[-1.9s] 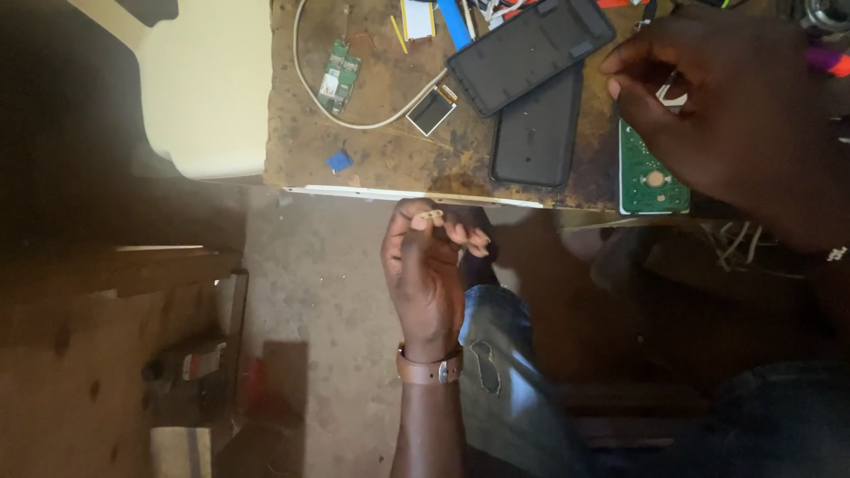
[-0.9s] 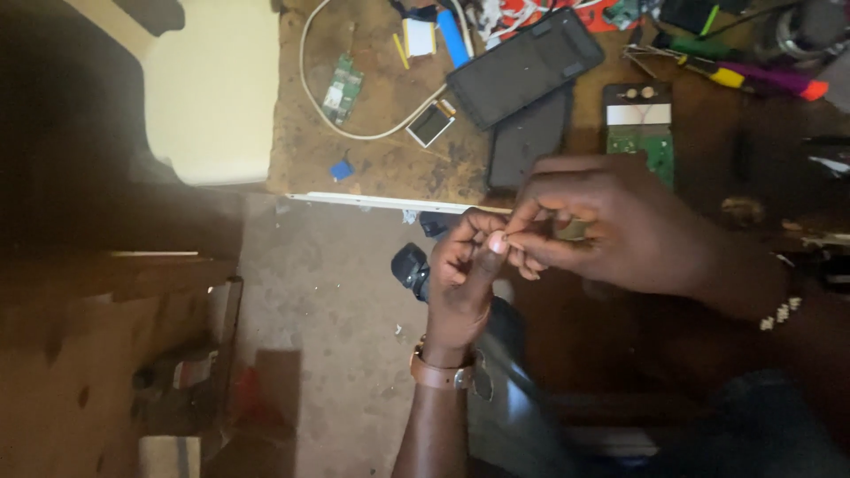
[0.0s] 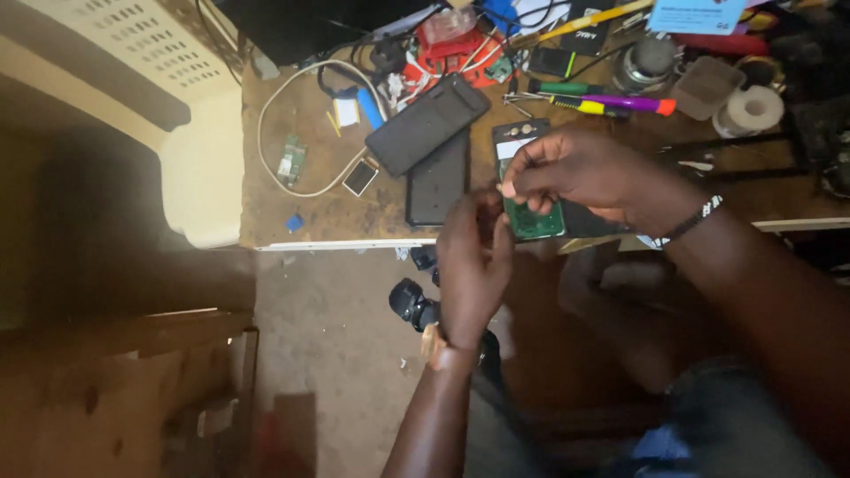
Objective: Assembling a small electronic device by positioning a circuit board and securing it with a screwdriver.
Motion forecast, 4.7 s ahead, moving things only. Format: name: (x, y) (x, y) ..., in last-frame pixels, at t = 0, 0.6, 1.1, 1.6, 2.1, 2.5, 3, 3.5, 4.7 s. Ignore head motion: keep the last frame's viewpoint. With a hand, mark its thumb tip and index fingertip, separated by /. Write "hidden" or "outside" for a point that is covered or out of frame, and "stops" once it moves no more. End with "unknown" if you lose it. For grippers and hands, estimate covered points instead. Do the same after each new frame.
opened calculator with green circuit board: (531, 199) (537, 180) (551, 190) (551, 190) (551, 190) (551, 190) (551, 190) (535, 174) (523, 208)
small metal battery contact: (502, 187) (550, 138) (528, 146) (521, 166) (522, 179) (522, 178) (542, 133) (543, 129) (533, 146)
left hand: (503, 215)/(496, 195) (509, 169)/(495, 144) (528, 159)/(535, 160) (518, 180)/(525, 184) (513, 187)/(519, 196) (514, 183)/(520, 190) (512, 227)/(497, 200) (570, 194)/(502, 182) (552, 219)/(507, 177)
right hand: (505, 188)/(508, 190) (553, 141)/(567, 144) (525, 141)/(531, 143) (538, 163)/(526, 134) (538, 170)/(521, 171) (535, 174)/(535, 176) (547, 134)/(548, 133) (546, 129)/(548, 133) (538, 154)/(541, 153)

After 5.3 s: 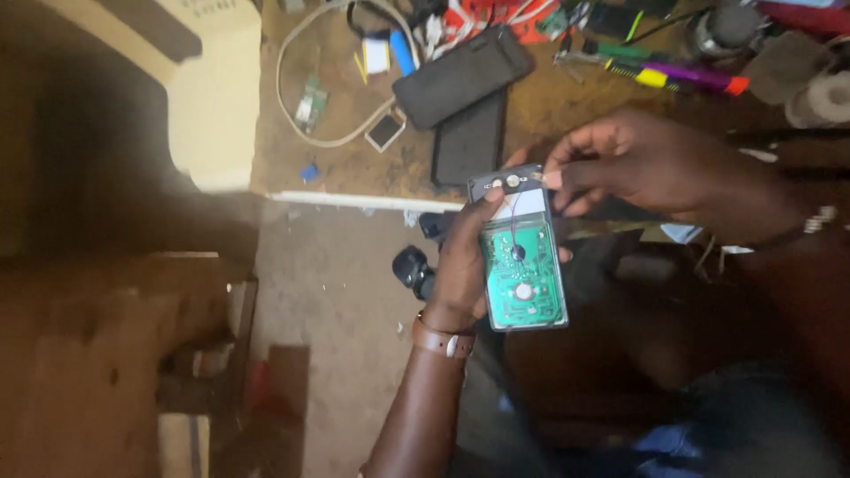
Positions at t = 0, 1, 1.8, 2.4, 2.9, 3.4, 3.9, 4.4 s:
opened calculator with green circuit board: (519, 247) (476, 288) (466, 289) stops
small metal battery contact: (535, 177) (512, 224) stops
left hand: (500, 190)/(527, 151) (497, 239)/(510, 215) (473, 224)/(502, 214) stops
right hand: (547, 184)/(542, 190) (522, 226)/(527, 233) (512, 224)/(521, 235) stops

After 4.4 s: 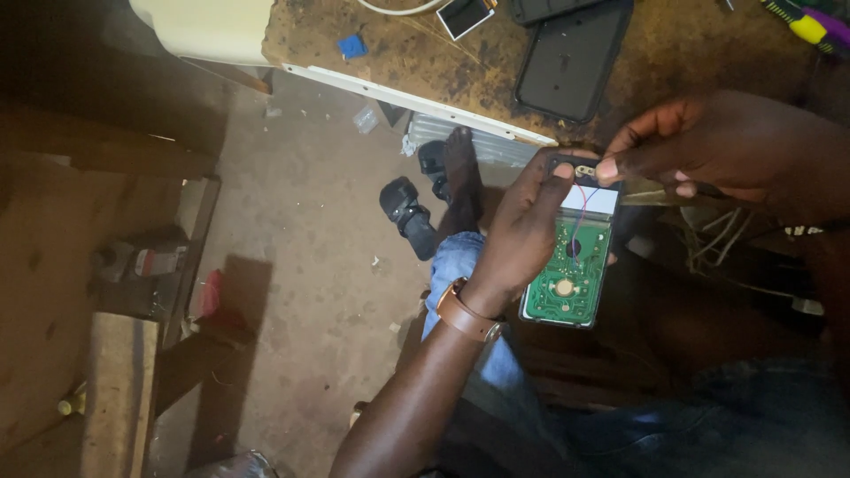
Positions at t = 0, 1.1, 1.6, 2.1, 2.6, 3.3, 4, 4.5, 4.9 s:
opened calculator with green circuit board: (572, 242) (569, 243) (569, 245) (569, 243) (570, 242) (567, 241) (561, 237) (561, 230) (556, 233)
small metal battery contact: (586, 171) (586, 173) (584, 174) (576, 171) (570, 169) (570, 170) (568, 164) stops
yellow and black screwdriver: (809, 28) (809, 28) (809, 28) (809, 28) (809, 28) (809, 28) (809, 28) (840, 26) outside
left hand: (568, 164)/(595, 157) (577, 169)/(591, 161) (575, 171)/(589, 161) (578, 173)/(589, 158) (575, 171)/(590, 156) (571, 168)/(583, 158) (557, 162)/(569, 153) stops
right hand: (601, 173)/(603, 184) (588, 171)/(612, 189) (589, 168)/(618, 197) (584, 169)/(610, 192) (579, 170)/(611, 183) (579, 172)/(613, 190) outside (806, 48)/(823, 30) outside/(844, 138)

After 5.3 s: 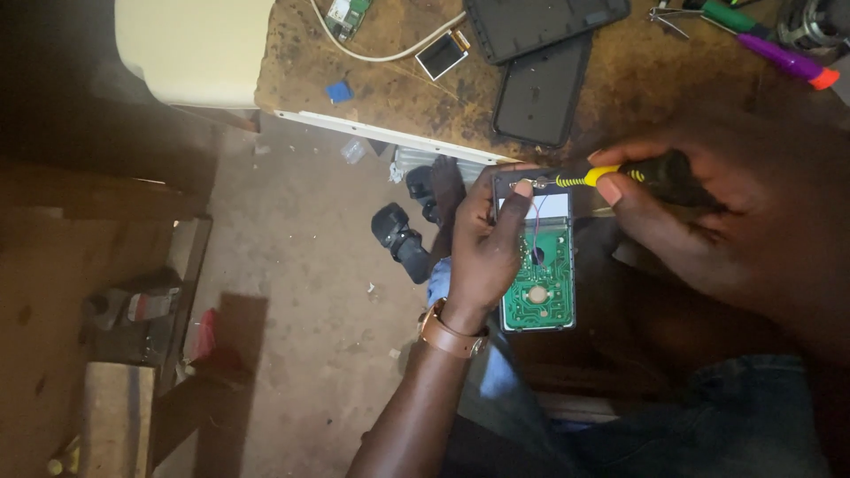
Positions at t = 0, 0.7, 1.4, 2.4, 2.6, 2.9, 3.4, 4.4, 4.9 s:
small metal battery contact: (535, 183) (537, 185) (538, 185) (527, 183) stops
yellow and black screwdriver: (604, 175) (596, 178) (592, 183) (587, 196) (580, 196) (571, 201) (559, 208) stops
right hand: (604, 183)/(605, 160) (597, 192)/(596, 164) (597, 198)/(591, 169) (576, 212)/(618, 206) (573, 205)/(616, 204) (573, 218)/(588, 198) (561, 215)/(567, 202) (563, 214)/(574, 199) (563, 216)/(574, 200)

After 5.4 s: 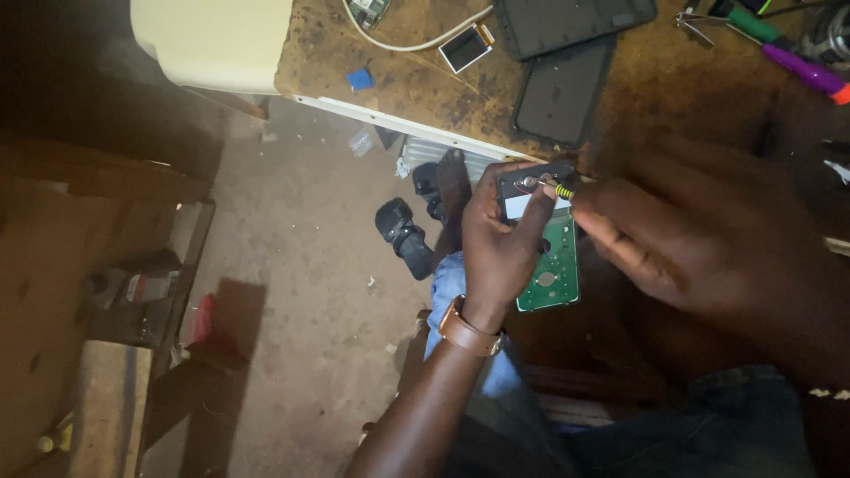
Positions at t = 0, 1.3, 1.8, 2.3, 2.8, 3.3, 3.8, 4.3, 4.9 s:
small metal battery contact: (533, 182) (520, 184) (516, 187) (511, 187) (510, 187) (523, 179) (537, 185) (538, 184) (541, 191)
yellow and black screwdriver: (567, 194) (581, 206) (552, 197) (573, 203) (573, 202) (645, 127) (596, 160) (606, 159) (612, 160)
left hand: (546, 186)/(537, 174) (538, 183)/(527, 181) (530, 185)/(523, 184) (527, 182)/(517, 185) (526, 187)/(515, 184) (536, 180)/(524, 183) (522, 184)/(531, 182) (543, 186)/(541, 178) (548, 195)/(542, 185)
right hand: (581, 213)/(599, 200) (575, 234)/(561, 169) (572, 230)/(554, 168) (568, 227)/(540, 155) (562, 225)/(532, 148) (638, 152)/(618, 89) (553, 185)/(551, 159) (557, 188)/(559, 167) (560, 193)/(563, 178)

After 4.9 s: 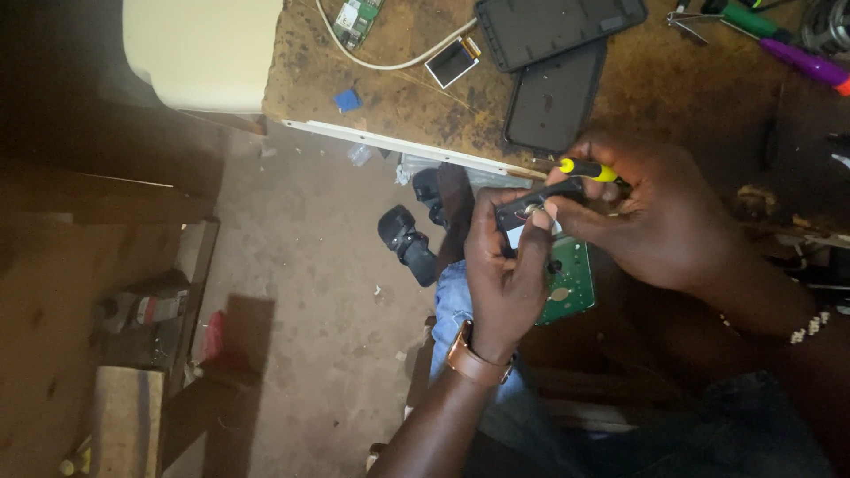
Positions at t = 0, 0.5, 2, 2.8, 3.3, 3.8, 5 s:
opened calculator with green circuit board: (554, 255) (552, 259) (526, 241) (531, 246) (520, 232) (514, 236) (513, 238)
small metal battery contact: (531, 208) (527, 210) (497, 201) (500, 203) (485, 184) (478, 186) (477, 191)
yellow and black screwdriver: (603, 173) (595, 180) (617, 236) (600, 234) (564, 194) (574, 213) (518, 215)
left hand: (537, 213)/(532, 201) (533, 211)/(531, 206) (496, 207)/(490, 198) (499, 213)/(493, 203) (481, 194)/(474, 184) (473, 197)/(465, 188) (481, 196)/(464, 192)
right hand: (551, 208)/(554, 193) (549, 214)/(546, 179) (603, 252)/(582, 214) (584, 244)/(592, 214) (579, 174)/(595, 145) (537, 247)/(562, 193) (563, 272)/(534, 243)

